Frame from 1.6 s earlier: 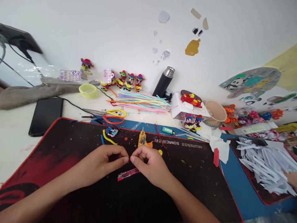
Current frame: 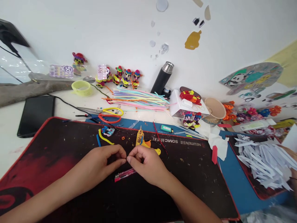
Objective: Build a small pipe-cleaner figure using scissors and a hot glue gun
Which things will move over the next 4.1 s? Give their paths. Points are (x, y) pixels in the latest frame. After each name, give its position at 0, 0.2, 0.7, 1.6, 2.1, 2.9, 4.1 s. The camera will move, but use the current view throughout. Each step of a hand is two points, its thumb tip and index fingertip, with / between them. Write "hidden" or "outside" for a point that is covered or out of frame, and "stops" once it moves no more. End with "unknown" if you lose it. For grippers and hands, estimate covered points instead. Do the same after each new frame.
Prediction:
small red pipe-cleaner piece: (127, 159) (126, 159) (124, 160) (126, 152) stops
left hand: (125, 159)/(125, 162) (125, 158)/(124, 162) (124, 158)/(120, 165) (124, 147)/(123, 151) (122, 154)/(123, 152) (115, 155)/(112, 156) (113, 155)/(112, 155)
right hand: (128, 159)/(129, 162) (128, 159)/(129, 162) (128, 155)/(127, 158) (144, 157)/(141, 161) (144, 158)/(140, 162) stops

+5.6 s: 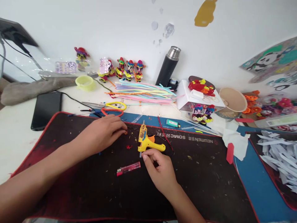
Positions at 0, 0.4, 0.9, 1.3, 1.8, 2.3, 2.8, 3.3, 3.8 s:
yellow hot glue gun: (146, 141) (146, 141) (146, 141) (146, 141) (146, 141) (145, 142) (148, 140) (154, 136) (153, 138)
left hand: (125, 130)/(125, 131) (125, 134)/(126, 132) (125, 136)/(126, 136) (126, 133)/(127, 134) (105, 120)/(106, 119) (95, 125)/(98, 125) (96, 130)/(99, 129) (107, 135)/(111, 136) (137, 147)/(135, 151)
right hand: (145, 155)/(141, 158) (145, 155)/(141, 158) (144, 155)/(140, 157) (144, 155)/(140, 158) (149, 154)/(145, 157) (150, 150)/(150, 142) (155, 146)/(155, 142) (159, 144)/(160, 140) (160, 145)/(159, 141)

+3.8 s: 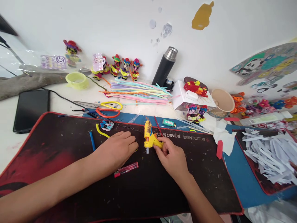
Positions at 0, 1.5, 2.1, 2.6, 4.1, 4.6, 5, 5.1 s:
yellow hot glue gun: (150, 138) (144, 139) (143, 139) (143, 135) stops
tiny yellow pipe-cleaner ring: hidden (125, 141) (125, 144) (130, 149) (132, 152) (131, 154) (130, 152) (127, 150)
left hand: (135, 148)/(133, 151) (128, 139)/(123, 144) (127, 141)/(123, 147) (133, 148)/(125, 155) (135, 150)/(129, 156) (134, 154)/(129, 158) (133, 152)/(127, 156) (130, 150)/(125, 154)
right hand: (157, 145)/(156, 141) (153, 146)/(151, 145) (147, 146)/(146, 143) (133, 150)/(130, 149) (135, 153)/(133, 153) (133, 154)/(132, 156) (137, 153)/(135, 154) (142, 149)/(139, 150)

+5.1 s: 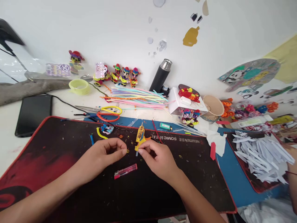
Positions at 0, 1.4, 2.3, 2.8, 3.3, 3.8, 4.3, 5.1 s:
yellow hot glue gun: (142, 137) (164, 135) (141, 133) stops
tiny yellow pipe-cleaner ring: (128, 151) (118, 132) (118, 122) stops
left hand: (130, 150)/(125, 155) (122, 129)/(117, 135) (119, 121)/(116, 126) (120, 122)/(117, 128) stops
right hand: (140, 150)/(138, 151) (168, 133)/(157, 137) (137, 134)/(135, 144) (136, 136)/(135, 146) stops

